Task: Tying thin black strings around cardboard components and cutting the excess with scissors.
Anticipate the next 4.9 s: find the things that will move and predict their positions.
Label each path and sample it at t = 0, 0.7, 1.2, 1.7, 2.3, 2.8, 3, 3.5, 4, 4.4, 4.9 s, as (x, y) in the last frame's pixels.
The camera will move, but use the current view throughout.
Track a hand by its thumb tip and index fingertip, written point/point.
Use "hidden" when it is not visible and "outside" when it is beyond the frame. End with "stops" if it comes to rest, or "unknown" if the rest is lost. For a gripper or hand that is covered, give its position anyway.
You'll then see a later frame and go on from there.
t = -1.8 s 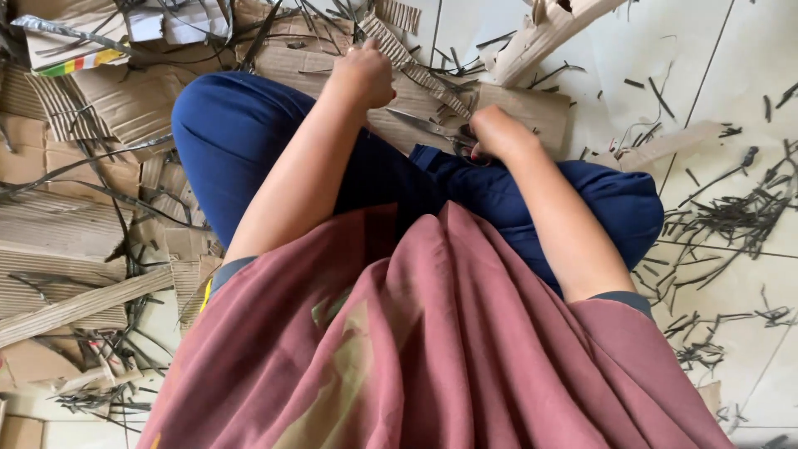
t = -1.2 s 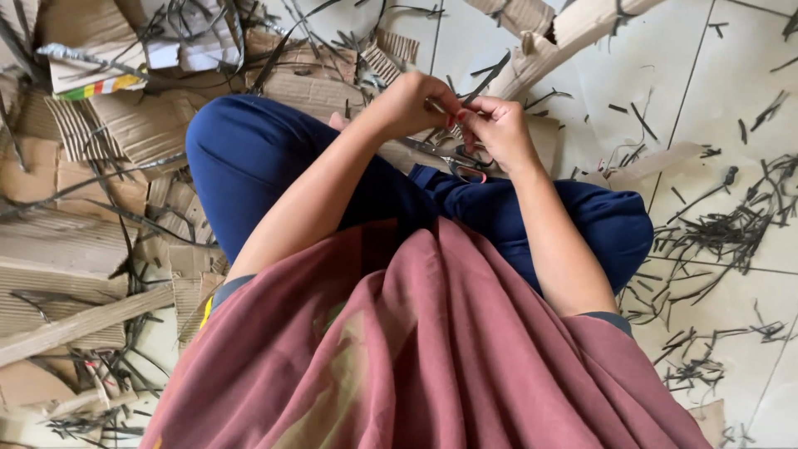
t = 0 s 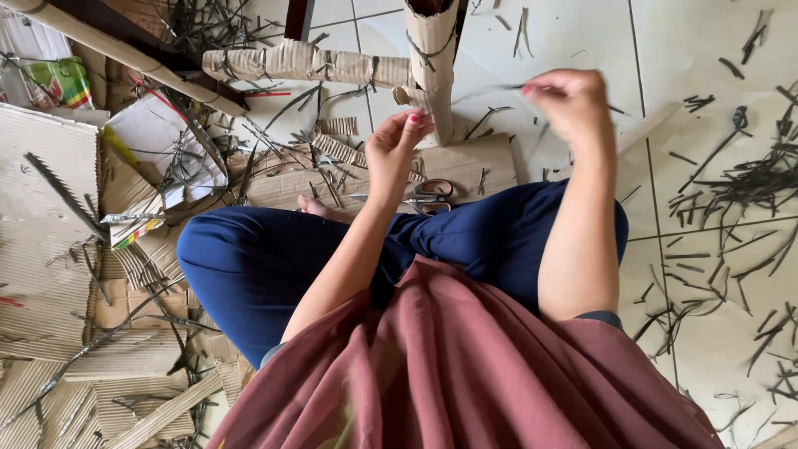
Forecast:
short black string: (486, 91) (476, 69) (461, 73) (458, 73) (451, 93) (427, 126) (442, 114) (451, 99) (442, 102) (434, 106) (436, 123)
left hand: (417, 122)/(420, 110) (406, 113)/(397, 98) (403, 99)/(378, 84) (406, 105)/(396, 91) (393, 125)/(402, 128) (412, 136)/(430, 135) (434, 116)/(447, 114) (449, 105)/(450, 98) (440, 120)/(441, 110) (425, 111)/(420, 98) (432, 124)/(413, 107)
right hand: (524, 94)/(525, 83) (495, 69)/(490, 63) (472, 73)/(460, 71) (473, 72)/(458, 72) (449, 119)/(459, 85) (423, 102)/(461, 84) (434, 108)/(462, 80) (454, 111)/(459, 118) (443, 111)/(450, 100) (448, 117)/(436, 112) (455, 125)/(447, 121)

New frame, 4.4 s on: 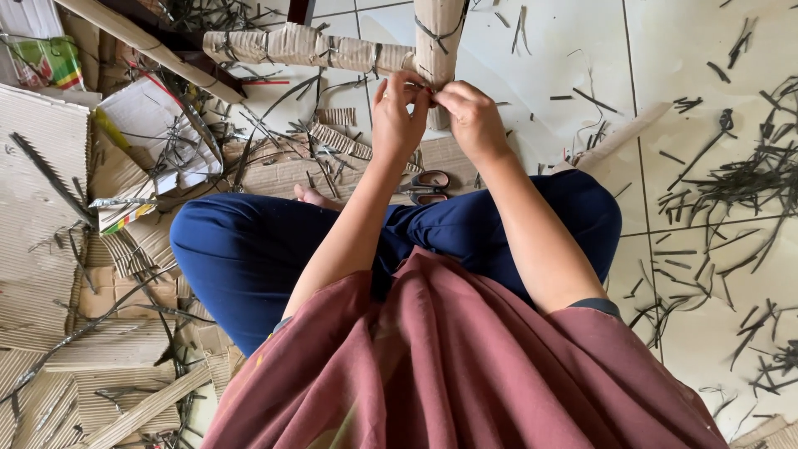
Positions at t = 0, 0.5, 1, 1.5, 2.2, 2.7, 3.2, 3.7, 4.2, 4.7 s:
short black string: (431, 90) (432, 109) (431, 101) (428, 94) (444, 82) (433, 78) (435, 85) stops
left hand: (422, 94)/(417, 81) (429, 109)/(410, 92) (418, 113)/(429, 113) (420, 108)/(429, 114) (429, 111)/(434, 112) (430, 97)/(428, 96) (437, 105)/(420, 91) (427, 99)/(422, 91) (426, 100)/(421, 93) (436, 104)/(421, 78)
right hand: (445, 101)/(434, 96) (452, 111)/(444, 107) (441, 101)/(447, 99) (435, 98)/(440, 100) (462, 65)/(464, 65) (441, 96)/(442, 100) (437, 87)/(443, 86) (448, 89)/(446, 85) (446, 98)/(445, 105) (448, 89)/(449, 83)

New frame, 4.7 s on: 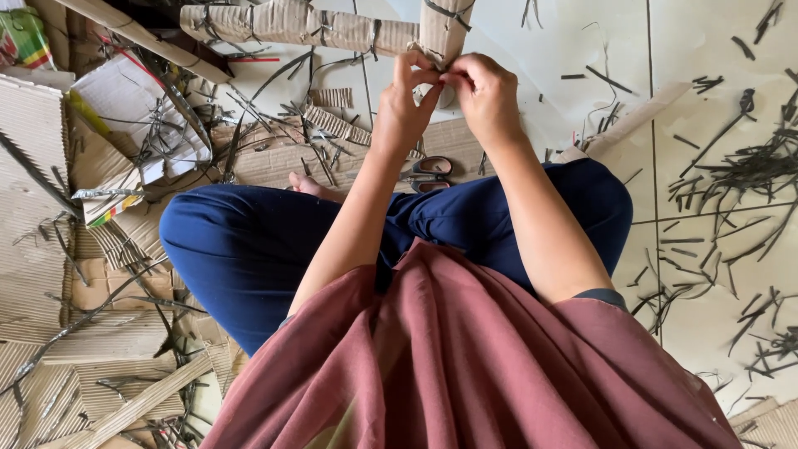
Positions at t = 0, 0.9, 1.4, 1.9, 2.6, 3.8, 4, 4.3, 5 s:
black-handled scissors: (418, 175) (418, 175) (418, 175) (418, 175) (401, 165) (486, 119) stops
left hand: (437, 92)/(421, 66) (435, 98)/(436, 96) (417, 89)/(425, 86) (417, 85)/(424, 86) (372, 139)/(375, 128) (421, 97)/(428, 100) (424, 99)/(432, 102) (419, 95)/(429, 98) (417, 99)/(425, 99)
right hand: (450, 77)/(452, 71) (450, 98)/(445, 92) (454, 82)/(461, 82) (474, 71)/(473, 73) (423, 148)/(425, 151) (501, 140)/(497, 139) (517, 146)/(493, 138) (509, 148)/(503, 148) (497, 146)/(500, 142)

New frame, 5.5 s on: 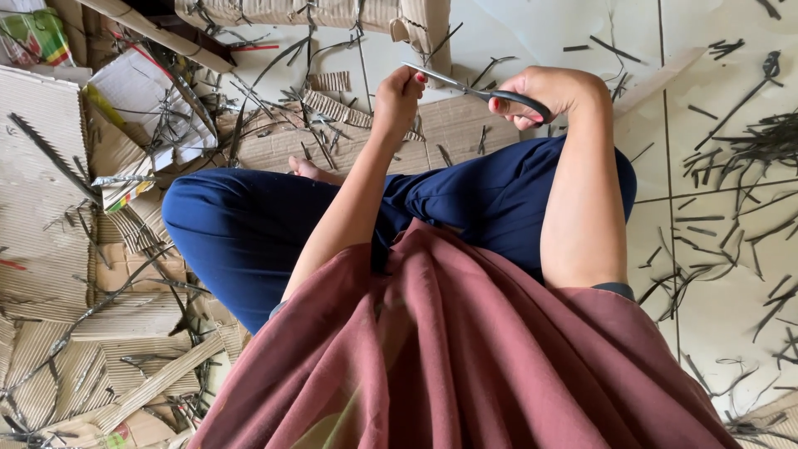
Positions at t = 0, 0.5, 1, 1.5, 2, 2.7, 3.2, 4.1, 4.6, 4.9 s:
black-handled scissors: (476, 91) (530, 83) (522, 97) (489, 95) (507, 121) (382, 138) (392, 140) (411, 144) (411, 144) (420, 139)
short black string: (434, 50) (449, 37) (435, 58) (427, 63) (424, 55) hidden hidden hidden hidden hidden
long black string: (116, 289) (116, 289) (116, 289) (116, 289) (116, 289) (116, 289) (116, 289) (115, 231) (174, 234) (166, 230)
left hand: (419, 78)/(428, 82) (445, 42)/(461, 38) (428, 77)/(436, 79) (429, 76)/(435, 79) (418, 112)/(420, 112) (360, 154)/(348, 152) (320, 131)/(321, 129) (291, 113)/(291, 119) (297, 150)/(294, 142) (275, 138)/(282, 140)
right hand: (498, 118)/(494, 118) (562, 111)/(551, 115) (538, 129)/(551, 122) (523, 122)/(509, 126) (505, 128)/(519, 133) (381, 147)/(383, 141) (299, 96)/(289, 93) (332, 104)/(321, 101) (418, 138)/(421, 130) (449, 165)/(456, 155)

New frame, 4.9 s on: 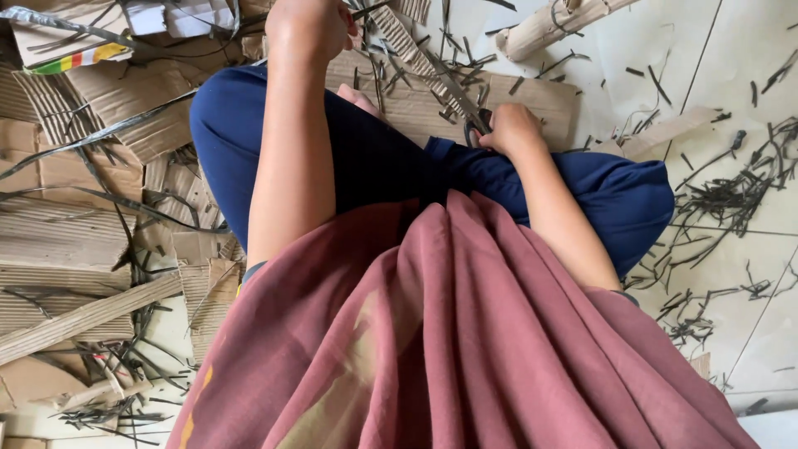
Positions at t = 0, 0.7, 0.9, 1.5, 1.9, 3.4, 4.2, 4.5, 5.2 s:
black-handled scissors: (464, 106) (381, 35) outside (350, 22) outside (388, 66) (386, 89) (353, 66) (373, 78)
long black string: (175, 100) (153, 110) (134, 105) (128, 104) (136, 99) (85, 208) (65, 164) (79, 154) (105, 117)
left hand: (335, 33)/(347, 41) (313, 43)/(330, 38) (309, 31)/(323, 26) (271, 26)/(271, 11) (276, 32)/(280, 16) (213, 152)/(201, 130) (224, 51)/(220, 34) (230, 43)/(227, 35) (274, 23)/(284, 12)
right hand: (487, 145)/(499, 138) (387, 91)/(383, 58) (331, 8)/(337, 13) (366, 48)/(368, 41) (418, 49)/(426, 34) (413, 101)/(406, 104) (401, 115)/(394, 114) (368, 91)/(360, 99) (387, 112)/(385, 126)

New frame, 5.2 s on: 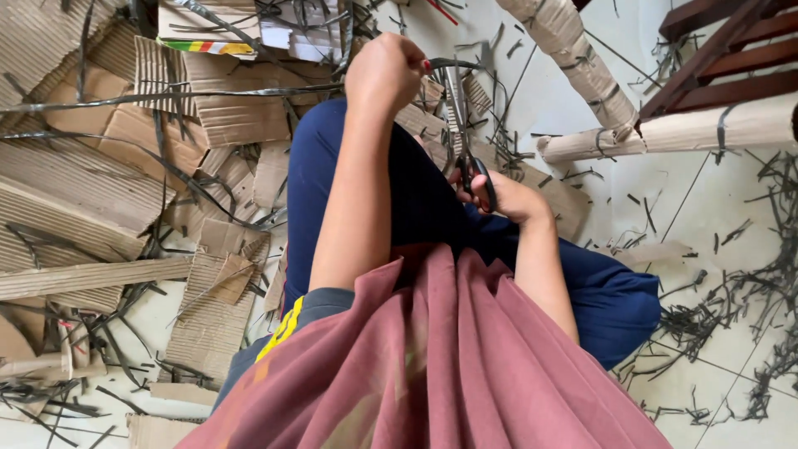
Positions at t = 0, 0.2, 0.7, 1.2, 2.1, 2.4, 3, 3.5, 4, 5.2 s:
black-handled scissors: (463, 143) (459, 132) (462, 126) (463, 121) (457, 57) (529, 77) (605, 115) (615, 101) (545, 156) (525, 162)
long black string: (268, 91) (267, 86) (262, 84) (263, 90) (277, 99) (318, 101) (347, 99) (346, 101) (338, 105) (319, 108)
left hand: (410, 70)/(421, 65) (425, 75)/(429, 76) (443, 63)/(432, 73) (441, 70)/(442, 79) (448, 80)/(457, 66) (518, 113)/(525, 110) (489, 99)/(496, 109) (517, 111)/(526, 116) (513, 105)/(518, 109) (504, 103)/(512, 114)
right hand: (470, 177)/(452, 184) (470, 169)/(446, 176) (484, 164)/(453, 175) (491, 145)/(457, 177) (455, 79)/(465, 90) (554, 108)/(555, 105) (612, 128)/(611, 131) (612, 99)/(617, 109) (532, 168)/(546, 166) (536, 189)/(515, 208)

